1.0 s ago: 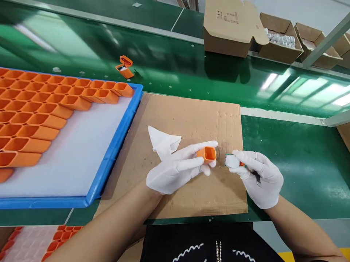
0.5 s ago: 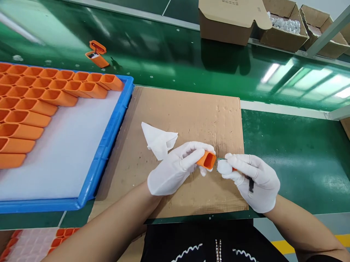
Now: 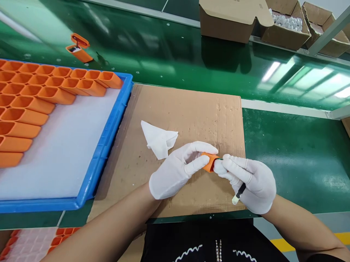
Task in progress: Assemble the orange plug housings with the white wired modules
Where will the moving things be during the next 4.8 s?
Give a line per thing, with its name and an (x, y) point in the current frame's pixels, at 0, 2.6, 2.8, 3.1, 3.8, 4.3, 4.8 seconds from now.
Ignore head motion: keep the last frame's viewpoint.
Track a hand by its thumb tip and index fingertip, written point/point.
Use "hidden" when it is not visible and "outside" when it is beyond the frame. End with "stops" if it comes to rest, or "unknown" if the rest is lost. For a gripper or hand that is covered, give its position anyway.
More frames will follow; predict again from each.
orange plug housing: (209, 162) (208, 169) (208, 166) (209, 165) (221, 155) (213, 163) (213, 170)
white wired module with orange plug cap: (220, 167) (220, 166) (219, 169) (220, 168) (228, 173) (225, 162) (221, 161)
metal tweezers: (240, 192) (242, 180) (243, 194) (260, 208) (246, 162) (233, 184) (286, 174)
left hand: (211, 157)/(216, 154) (212, 181)/(215, 158) (211, 178)/(217, 156) (210, 176)/(215, 154) (213, 166)/(220, 146) (218, 175)/(221, 151) (219, 177)/(219, 166)
right hand: (224, 172)/(217, 159) (222, 167)/(218, 153) (218, 174)/(215, 166) (231, 189)/(221, 180) (224, 161)/(222, 173) (232, 164)/(219, 160) (303, 174)/(253, 148)

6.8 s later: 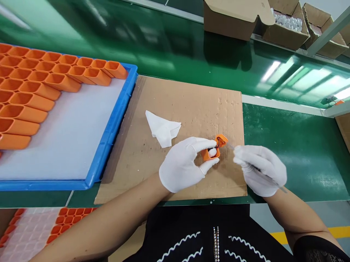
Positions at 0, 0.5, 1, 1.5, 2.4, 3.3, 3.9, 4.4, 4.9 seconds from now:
orange plug housing: (211, 154) (207, 147) (208, 150) (209, 146) (209, 152) stops
metal tweezers: (260, 172) (258, 150) (224, 186) (242, 153) (232, 153) (235, 154) (234, 152) (235, 154) (235, 155)
left hand: (214, 156)/(218, 145) (212, 153)/(210, 143) (216, 159)/(214, 142) (216, 155)/(214, 139) (217, 159)/(216, 144) stops
right hand: (232, 159)/(224, 157) (260, 165)/(248, 152) (222, 162)/(207, 160) (226, 152)/(221, 138) (236, 150)/(221, 150) (235, 148)/(224, 151) (242, 148)/(230, 154) (244, 152)/(227, 151) (243, 152)/(228, 154)

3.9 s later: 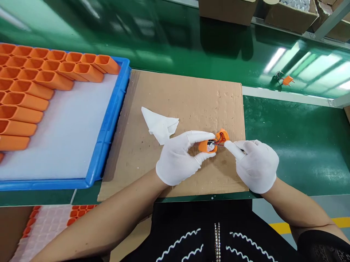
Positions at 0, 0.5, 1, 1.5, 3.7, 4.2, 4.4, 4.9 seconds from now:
orange plug housing: (207, 147) (208, 145) (210, 146) (210, 147) hidden hidden hidden (204, 50)
white wired module with orange plug cap: (217, 141) (220, 140) (221, 141) (222, 144) hidden hidden hidden (214, 49)
metal tweezers: (234, 147) (235, 149) (235, 150) (239, 152) hidden hidden (243, 60) (169, 56)
white wired module with orange plug cap: (283, 79) (283, 79) (283, 79) (283, 79) (283, 79) (283, 79) (283, 79) (263, 94)

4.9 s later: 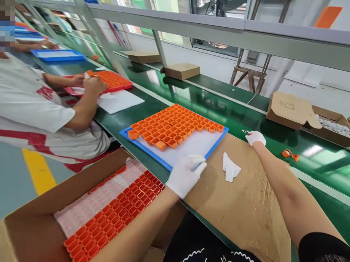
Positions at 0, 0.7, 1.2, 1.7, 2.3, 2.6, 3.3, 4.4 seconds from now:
metal tweezers: (246, 132) (305, 187) (285, 199) (296, 204) (292, 210) (290, 214) (296, 212) (307, 216)
orange plug housing: hidden (242, 175) (257, 186) (256, 185) (258, 200) (256, 192) (258, 190) (272, 191)
white wired module with orange plug cap: (260, 150) (272, 183) (262, 195) (270, 198) (266, 204) (267, 203) (272, 203) (281, 204)
left hand: (203, 163)/(205, 162) (252, 178)/(254, 168) (278, 188)/(261, 194) (272, 196)/(268, 184) (270, 203)/(274, 199) (269, 200)/(270, 194) (273, 202)/(272, 185) (275, 203)/(278, 189)
right hand: (244, 135)/(247, 135) (284, 190)/(282, 190) (268, 198)/(269, 181) (278, 196)/(270, 194) (274, 198)/(273, 192) (269, 201)/(266, 190) (275, 204)/(280, 189) (283, 203)/(286, 192)

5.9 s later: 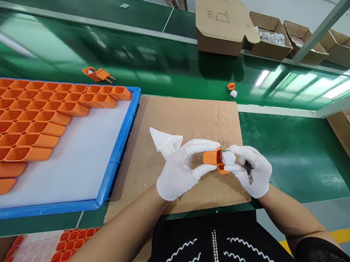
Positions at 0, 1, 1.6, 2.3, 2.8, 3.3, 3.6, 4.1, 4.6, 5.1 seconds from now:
metal tweezers: (249, 172) (248, 171) (256, 169) (249, 181) (243, 183) (234, 183) (258, 171) (241, 163) (240, 166) (239, 163)
orange plug housing: (212, 157) (210, 159) (206, 151) (213, 161) (215, 163) (216, 163) (204, 147) (210, 162) (210, 163) (203, 163)
white wired module with orange plug cap: (227, 161) (227, 160) (233, 157) (227, 165) (226, 165) (225, 163) (235, 159) (224, 160) (224, 163) (219, 165)
left hand: (217, 166)/(218, 150) (211, 163)/(226, 147) (211, 161)/(210, 144) (218, 170)/(216, 155) (219, 173)/(218, 156) (222, 172)/(220, 155) (209, 156)/(208, 138) (223, 160)/(218, 163) (220, 158)/(216, 171) (217, 155)/(214, 166)
right hand: (225, 163)/(230, 147) (225, 161)/(230, 148) (231, 161)/(239, 147) (235, 169)/(223, 163) (220, 171)/(220, 152) (224, 166)/(214, 154) (234, 164)/(240, 150) (225, 164)/(225, 148) (227, 158)/(218, 147) (223, 159)/(216, 146)

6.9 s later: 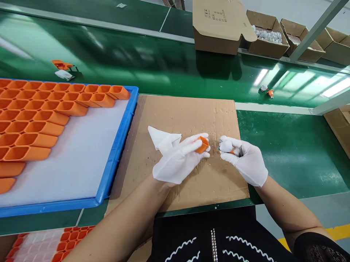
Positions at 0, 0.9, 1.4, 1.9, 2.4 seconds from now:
metal tweezers: (241, 151) (245, 153) (248, 157) (246, 168) (238, 174)
orange plug housing: (202, 145) (204, 146) (203, 148) (205, 152) (208, 153)
white wired module with orange plug cap: (227, 148) (229, 145) (229, 148) (227, 155) (223, 156)
left hand: (206, 139)/(209, 138) (207, 154)/(208, 137) (209, 157)/(202, 147) (211, 160)/(204, 148) (214, 162)/(211, 149)
right hand: (220, 154)/(219, 154) (227, 153)/(225, 136) (228, 155)/(228, 141) (224, 159)/(225, 144) (222, 158)/(218, 147)

